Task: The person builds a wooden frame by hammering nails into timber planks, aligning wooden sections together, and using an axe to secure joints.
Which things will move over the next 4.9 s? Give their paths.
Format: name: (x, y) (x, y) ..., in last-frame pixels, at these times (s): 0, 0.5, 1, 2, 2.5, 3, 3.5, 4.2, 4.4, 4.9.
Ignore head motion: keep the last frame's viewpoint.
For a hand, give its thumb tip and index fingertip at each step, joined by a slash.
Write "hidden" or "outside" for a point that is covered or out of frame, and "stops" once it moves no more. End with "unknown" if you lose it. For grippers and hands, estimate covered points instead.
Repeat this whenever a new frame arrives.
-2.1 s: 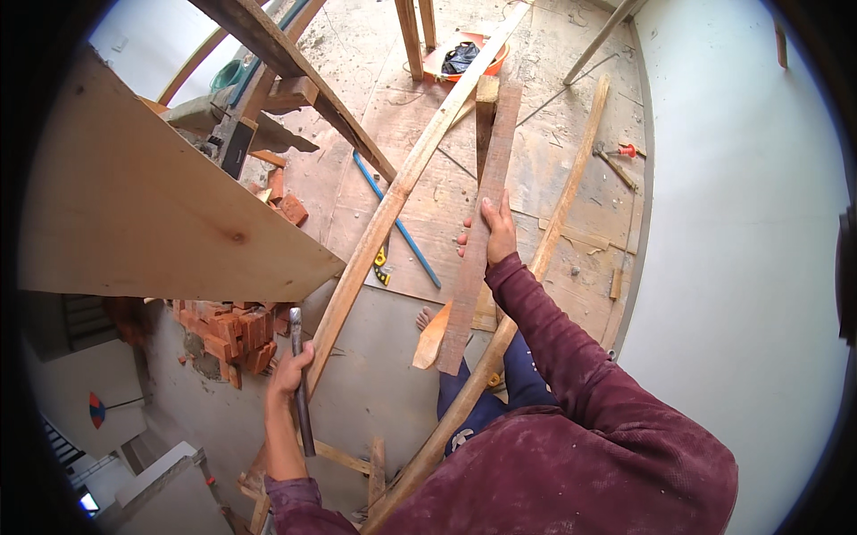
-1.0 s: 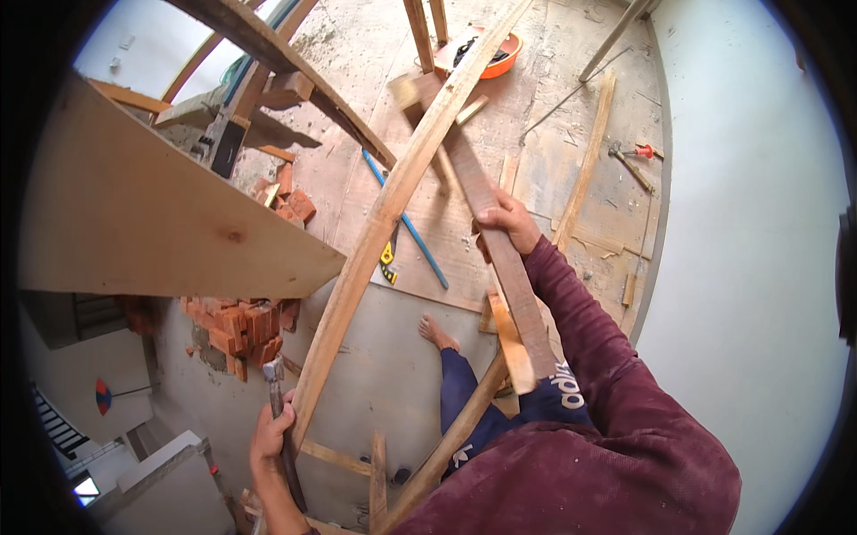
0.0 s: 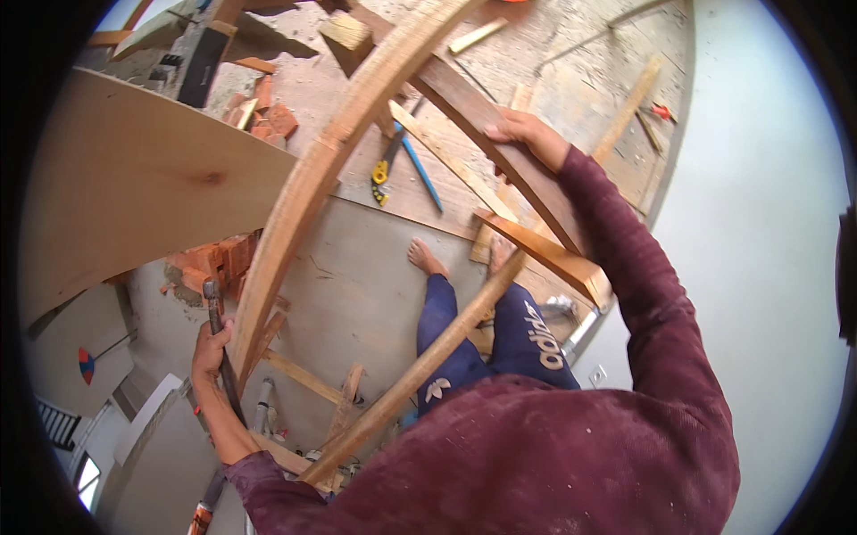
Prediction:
hatchet with dark handle: (221, 348) (295, 249) (282, 192) (301, 204) (305, 228) (306, 224) (400, 325) (459, 363) stops
long pale timber plank: (321, 160) (290, 116) (242, 86) (326, 106) (320, 126) (293, 141) (303, 121) stops
long rough brown timber plank: (482, 302) (482, 302) (528, 248) outside (511, 471) (482, 404) (518, 361) (514, 277) (515, 291) (497, 371)
wooden sawhorse with dark top beam: (489, 131) (492, 151) (479, 171) (479, 171) (479, 171) (479, 171) (479, 171) (449, 195) (447, 192) (465, 183)
left hand: (229, 322)/(231, 313) (324, 245)/(301, 199) (296, 196)/(265, 165) (313, 213)/(284, 178) (323, 203)/(291, 172) (319, 195)/(285, 167) (419, 319)/(394, 292) (472, 350)/(454, 327) (477, 346)/(456, 327) (492, 341)/(466, 325)
right hand: (480, 122)/(473, 122) (495, 119)/(485, 100) (549, 198)/(525, 204) (668, 237)/(633, 227) (634, 195)/(592, 179) (587, 168)/(556, 165) (563, 211)/(539, 206) (555, 272)/(535, 219) (542, 297)/(520, 258) (548, 281)/(534, 258)

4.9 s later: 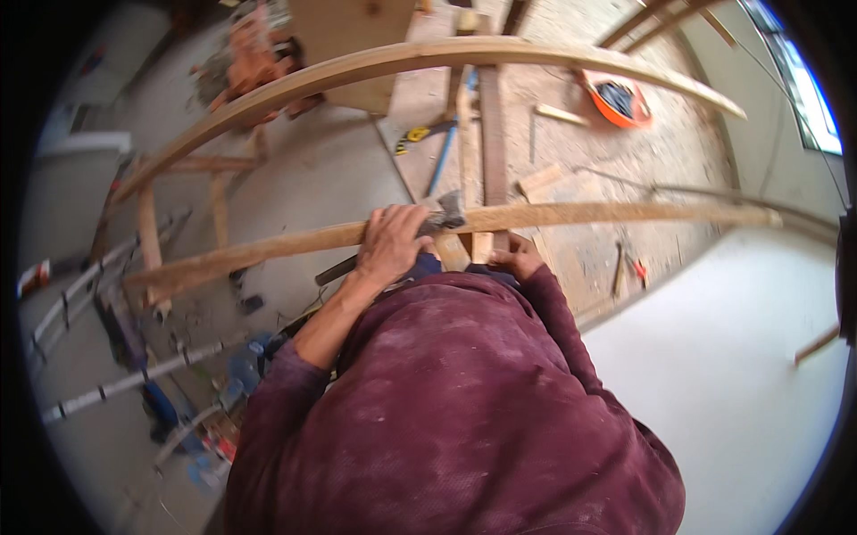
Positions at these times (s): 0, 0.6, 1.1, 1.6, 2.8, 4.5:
hatchet with dark handle: (395, 241) (405, 244) (371, 250) (392, 243) (331, 255) (337, 261)
long rough brown timber plank: (442, 222) (417, 229) (417, 230) (418, 228) (413, 228) (418, 240)
wooden sawhorse with dark top beam: (493, 150) (503, 136) (475, 139) (495, 139) (477, 146) (480, 127)
left hand: (431, 241)/(427, 210) (429, 236)/(440, 207) (387, 241)/(406, 210) (408, 235)/(426, 206) (358, 246)/(344, 221) (358, 261)/(347, 233)
right hand: (491, 253)/(490, 239) (508, 249)/(504, 231) (470, 249)/(473, 229) (492, 241)/(493, 215) (502, 223)/(526, 178) (473, 59)/(437, 24)

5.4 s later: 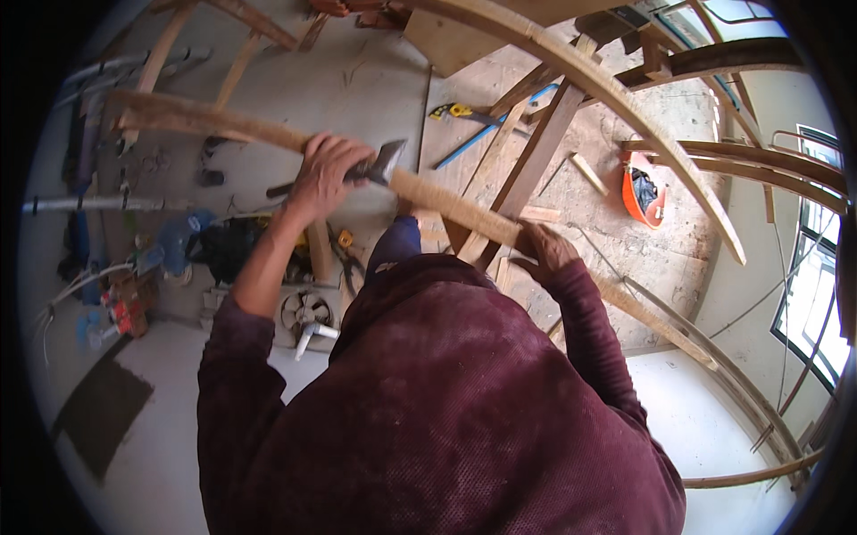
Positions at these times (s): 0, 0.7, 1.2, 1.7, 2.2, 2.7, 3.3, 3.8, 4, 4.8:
hatchet with dark handle: (343, 175) (327, 157) (349, 167) (347, 178) (342, 176) (337, 178) (331, 177) (341, 176) (349, 173) (339, 253)
long rough brown timber plank: (435, 198) (445, 172) (442, 185) (421, 188) (424, 187) (426, 190) (417, 194) (424, 183) (433, 172) (452, 153)
left hand: (367, 183)/(369, 150) (358, 159)/(355, 126) (372, 173)/(374, 142) (372, 186)/(378, 153) (372, 183)/(376, 151) (362, 180)/(371, 153) (356, 182)/(365, 152) (367, 183)/(381, 149) (379, 182)/(385, 140) (347, 241)/(363, 208)
right hand: (515, 263)/(524, 220) (499, 233)/(514, 211) (498, 293)/(509, 285) (507, 273)/(514, 267) (536, 174)/(571, 164) (523, 134)/(559, 112) (514, 131)/(553, 111) (536, 177)/(552, 152) (506, 219)/(516, 194) (483, 233)/(517, 198)

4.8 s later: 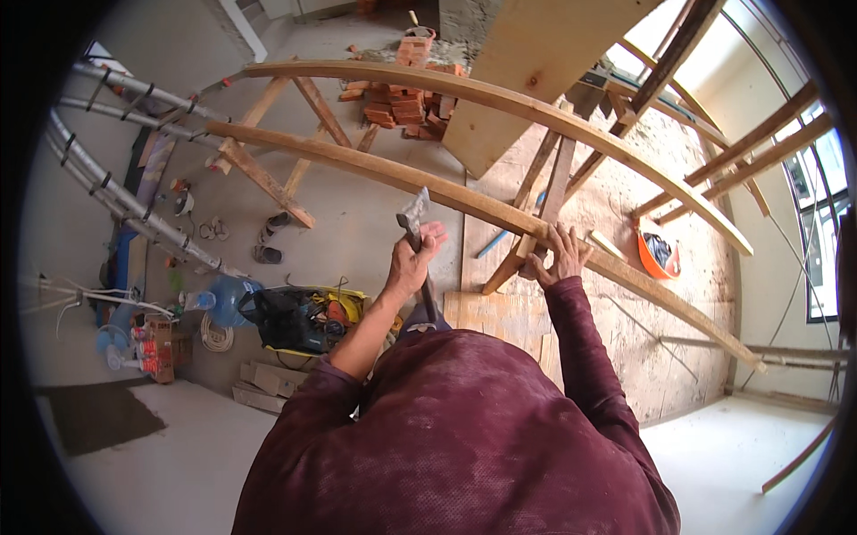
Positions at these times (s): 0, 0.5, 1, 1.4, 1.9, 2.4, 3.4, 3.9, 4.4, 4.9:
hatchet with dark handle: (419, 257) (435, 208) (413, 226) (345, 262) (353, 335) (379, 306) (358, 289) (342, 319) (279, 285) (519, 263)
long rough brown timber plank: (495, 213) (475, 209) (485, 228) stops
metal nail: hidden hidden hidden hidden (395, 182) (395, 182) (401, 199) (404, 205) (413, 219) (441, 265)
left hand: (431, 235)/(438, 227) (442, 187)/(465, 187) (409, 245)/(449, 224) (339, 242)/(370, 238) (348, 322)/(357, 322) (379, 297)/(382, 300) (360, 286)/(364, 289) (341, 309)/(343, 305) (267, 270)/(280, 272) (441, 264)/(445, 276)
right hand: (528, 259)/(550, 226) (520, 263)/(546, 228) (409, 246)/(416, 239) (372, 289)/(377, 283) (414, 280)/(418, 280) (430, 215)/(431, 218) (418, 204)/(424, 204) (353, 295)/(352, 294) (290, 275)/(291, 272) (535, 243)/(508, 234)

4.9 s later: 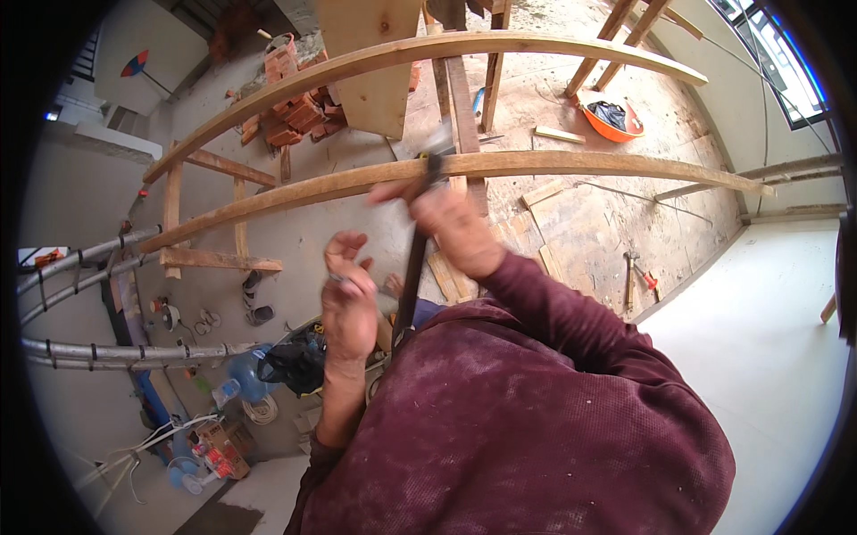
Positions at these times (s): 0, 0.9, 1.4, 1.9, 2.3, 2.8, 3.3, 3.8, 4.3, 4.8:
hatchet with dark handle: (422, 227) (544, 180) (532, 169) (536, 167) (532, 185) (550, 205) (532, 188) (513, 184) (505, 179) (513, 182)
long rough brown timber plank: (422, 169) (422, 169) (422, 169) (422, 169) (422, 169) (421, 188) (417, 186) (427, 185) stops
metal nail: (340, 278) (487, 154) (478, 174) (480, 167) (453, 147) (472, 149) (467, 150) (475, 151) stops
left hand: (345, 273)/(363, 278) (487, 175)/(489, 169) (505, 190)/(500, 185) (492, 192)/(495, 182) (479, 159)/(477, 158) (477, 151)/(475, 149) (470, 154)/(468, 152) (475, 157)/(474, 157) (472, 157)/(475, 156) (478, 162)/(475, 153)
right hand: (424, 198)/(397, 203) (515, 185)/(517, 184) (510, 181)/(511, 185) (508, 173)/(509, 175) (517, 186)/(514, 179) (536, 247)/(539, 228) (535, 231)/(536, 229) (521, 224)/(528, 221) stops

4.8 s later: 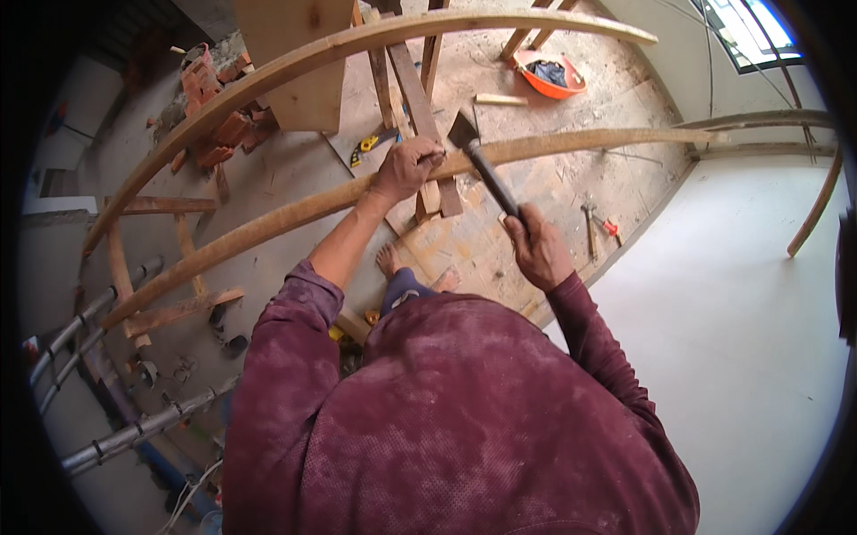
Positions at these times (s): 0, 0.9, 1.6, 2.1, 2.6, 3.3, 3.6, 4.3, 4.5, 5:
hatchet with dark handle: (491, 181) (497, 182) (606, 167) (581, 157) (606, 176) (507, 174) (557, 181) (558, 125) (667, 218) (527, 185)
left hand: (445, 159)/(439, 149) (438, 210)/(414, 164) (434, 209)/(411, 167) (436, 210)/(413, 167) (436, 209)/(413, 168) (436, 207)/(412, 164) (436, 212)/(412, 169) stops
right hand: (508, 219)/(518, 216) (516, 225)/(522, 217) (556, 222)/(548, 218) (542, 214)/(541, 209) (552, 217)/(545, 209) (525, 213)/(529, 219) (536, 227)/(537, 218) (558, 194)/(556, 192) (586, 224)/(571, 196) (525, 224)/(528, 217)

